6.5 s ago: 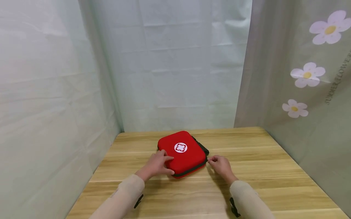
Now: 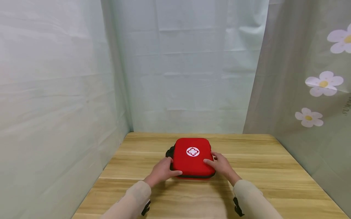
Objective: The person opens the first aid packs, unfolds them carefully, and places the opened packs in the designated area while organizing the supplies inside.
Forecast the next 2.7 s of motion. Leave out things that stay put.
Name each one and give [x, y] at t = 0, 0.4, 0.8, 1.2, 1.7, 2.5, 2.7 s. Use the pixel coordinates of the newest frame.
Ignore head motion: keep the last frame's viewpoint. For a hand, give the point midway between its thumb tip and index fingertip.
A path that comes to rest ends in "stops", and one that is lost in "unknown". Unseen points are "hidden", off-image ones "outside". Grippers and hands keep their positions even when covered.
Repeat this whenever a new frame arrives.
left hand: [172, 170] [174, 166] [173, 166] [174, 163] [174, 157] [186, 145] [189, 142]
right hand: [202, 157] [198, 163] [197, 165] [197, 164] [196, 163] [185, 150] [187, 148]

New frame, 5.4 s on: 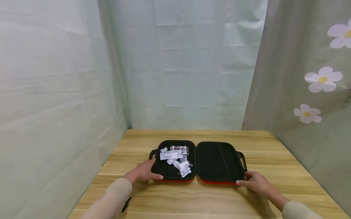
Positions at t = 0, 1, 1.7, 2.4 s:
right hand: [235, 178] [230, 167] [207, 158] [184, 163]

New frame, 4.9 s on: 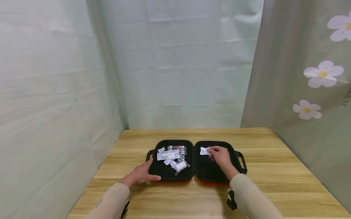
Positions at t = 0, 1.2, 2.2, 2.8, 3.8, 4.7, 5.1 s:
small white packet: [205, 151] [225, 141] [224, 145] [221, 147] [213, 149] stops
right hand: [203, 150] [224, 141] [224, 146] [221, 150] [215, 146] [216, 147] [215, 143]

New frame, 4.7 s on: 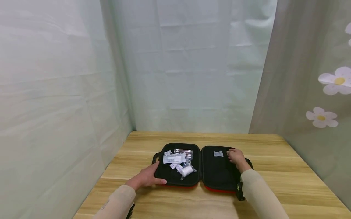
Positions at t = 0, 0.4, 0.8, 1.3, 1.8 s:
right hand: [224, 152] [222, 148] [212, 146] [200, 148] [188, 150]

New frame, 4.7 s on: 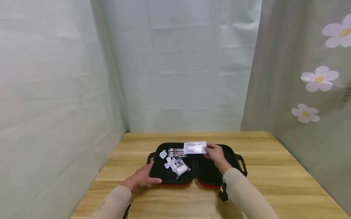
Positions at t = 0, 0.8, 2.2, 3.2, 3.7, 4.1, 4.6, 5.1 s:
long white printed packet: [195, 147] [225, 149] [233, 157] [232, 157] [229, 158] [227, 158] [223, 158] [223, 160]
right hand: [200, 147] [230, 150] [239, 157] [237, 157] [235, 158] [231, 157] [227, 159] [229, 160]

